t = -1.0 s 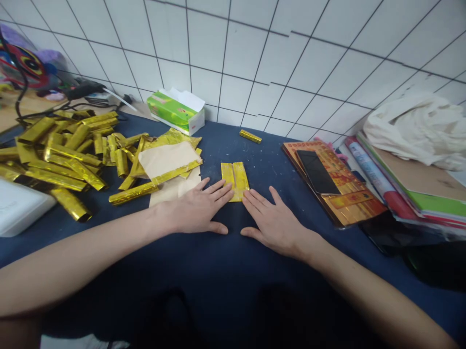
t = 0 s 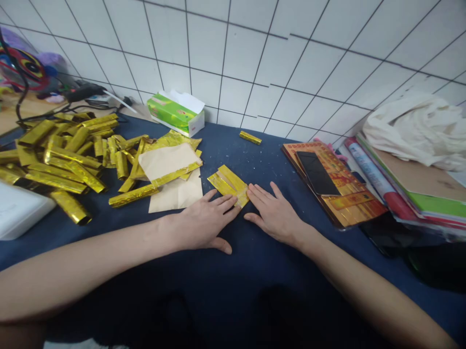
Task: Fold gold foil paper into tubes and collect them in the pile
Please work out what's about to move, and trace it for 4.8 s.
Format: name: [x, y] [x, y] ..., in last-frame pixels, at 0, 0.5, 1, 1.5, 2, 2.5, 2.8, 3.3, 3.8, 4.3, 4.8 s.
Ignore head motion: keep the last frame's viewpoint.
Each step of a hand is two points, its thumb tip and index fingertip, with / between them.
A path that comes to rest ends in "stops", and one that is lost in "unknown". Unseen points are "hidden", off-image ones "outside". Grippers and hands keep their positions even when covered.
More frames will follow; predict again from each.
folded gold foil paper: [229, 187] [241, 191] [241, 191] [242, 192] [242, 192] [242, 192] [243, 192] [245, 192] [245, 191] [246, 193] [250, 198]
left hand: [234, 252]/[242, 210] [237, 236]/[233, 211] [238, 248]/[244, 208] [238, 250]/[242, 211] [242, 252]/[245, 206] [242, 251]/[244, 207] [242, 249]/[244, 207] [241, 242]/[241, 207] [241, 245]/[242, 205] [229, 245]/[236, 202] [228, 233]/[233, 198]
right hand: [244, 217]/[245, 193] [241, 230]/[244, 209] [245, 227]/[240, 209] [248, 215]/[245, 197] [246, 216]/[243, 197] [245, 223]/[240, 196] [245, 222]/[241, 195] [248, 214]/[245, 199] [245, 223]/[241, 213] [242, 231]/[242, 217] [232, 255]/[230, 223]

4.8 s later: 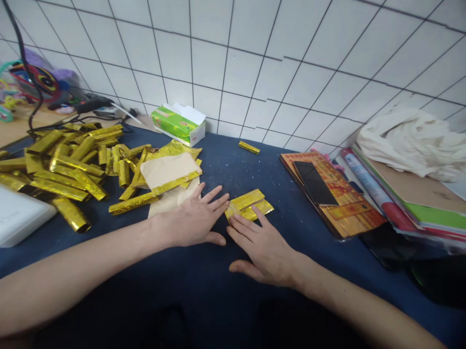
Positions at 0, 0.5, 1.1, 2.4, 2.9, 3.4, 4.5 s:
folded gold foil paper: [248, 207] [248, 208] [244, 207] [241, 209] [240, 209] [239, 210] [234, 218]
left hand: [226, 242]/[232, 206] [225, 243]/[230, 206] [228, 256]/[230, 208] [230, 255]/[235, 207] [227, 252]/[238, 206] [232, 286]/[233, 225] [226, 242]/[217, 217]
right hand: [230, 266]/[228, 232] [227, 283]/[228, 236] [223, 295]/[221, 232] [235, 253]/[238, 210] [239, 234]/[233, 203] [230, 229]/[225, 206] [236, 217]/[225, 203]

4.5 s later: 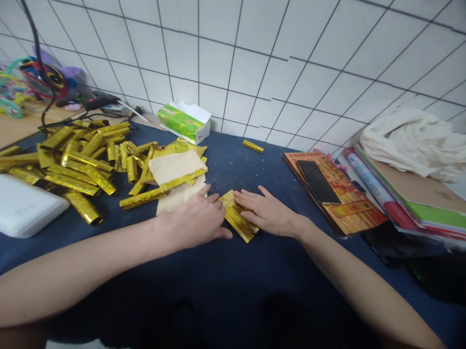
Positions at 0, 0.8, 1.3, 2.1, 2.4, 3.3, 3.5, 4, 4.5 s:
left hand: [232, 237]/[222, 214] [224, 244]/[227, 209] [227, 232]/[231, 199] [223, 241]/[239, 207] [222, 246]/[241, 209] [230, 247]/[243, 205] [232, 248]/[244, 208] [231, 247]/[242, 208] [232, 251]/[243, 209]
right hand: [241, 213]/[230, 200] [244, 215]/[236, 207] [238, 215]/[240, 198] [257, 228]/[239, 206] [258, 231]/[240, 210] [251, 212]/[239, 198] [251, 213]/[241, 198] stops

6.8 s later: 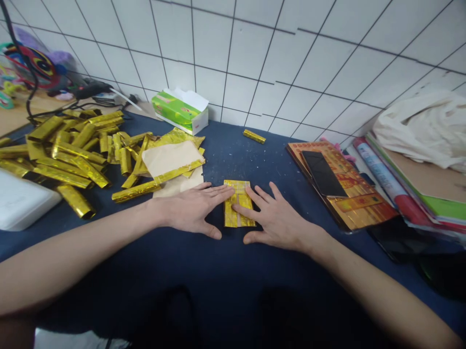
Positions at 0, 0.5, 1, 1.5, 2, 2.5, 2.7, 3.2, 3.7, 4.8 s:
left hand: [221, 239]/[238, 192] [220, 239]/[239, 197] [225, 245]/[241, 204] [227, 247]/[243, 206] [227, 246]/[242, 206] [227, 246]/[243, 205] [226, 246]/[240, 207] [225, 243]/[238, 209] [225, 244]/[241, 200] [226, 242]/[240, 202]
right hand: [243, 244]/[231, 205] [245, 245]/[234, 204] [254, 247]/[242, 205] [253, 254]/[240, 214] [249, 231]/[241, 199] [256, 226]/[241, 219] [244, 238]/[232, 226] [239, 224]/[234, 224] [236, 242]/[230, 230] [241, 222]/[237, 224]

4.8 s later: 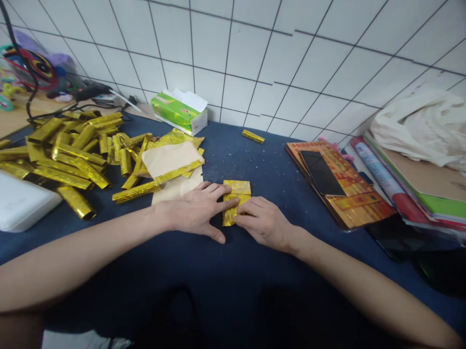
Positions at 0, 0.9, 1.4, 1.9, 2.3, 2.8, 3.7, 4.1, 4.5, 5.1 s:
folded gold foil paper: [237, 202] [235, 195] [235, 195] [235, 195] [237, 195] [238, 195] [237, 195] [237, 195] [234, 191] [235, 190]
left hand: [226, 241]/[239, 202] [230, 203]/[227, 205] [228, 205]/[236, 199] [226, 216]/[235, 203] [225, 228]/[239, 206] [225, 229]/[239, 205] [216, 236]/[237, 203] [214, 235]/[236, 203] [222, 246]/[238, 207] [233, 230]/[245, 191]
right hand: [240, 221]/[236, 224] [237, 198]/[237, 205] [239, 197]/[235, 203] [238, 197]/[237, 200] [242, 198]/[246, 193] [249, 217]/[239, 212] [251, 225]/[239, 216] [251, 228]/[242, 216] [251, 215]/[246, 198] [250, 212]/[245, 194]

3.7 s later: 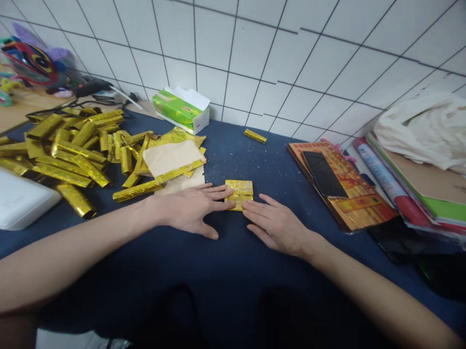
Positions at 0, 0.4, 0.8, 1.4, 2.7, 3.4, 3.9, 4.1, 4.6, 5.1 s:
left hand: [217, 237]/[238, 203] [215, 236]/[238, 203] [224, 246]/[240, 208] [234, 231]/[247, 191] [229, 239]/[240, 205] [240, 248]/[247, 206] [236, 254]/[248, 206] [235, 257]/[249, 204] stops
right hand: [252, 226]/[240, 216] [253, 229]/[243, 217] [253, 215]/[248, 198] [251, 213]/[247, 194] [243, 226]/[245, 196] [250, 206]/[245, 196] [246, 215]/[244, 194] [243, 230]/[245, 193] [243, 228]/[242, 192] [247, 214]/[246, 186]

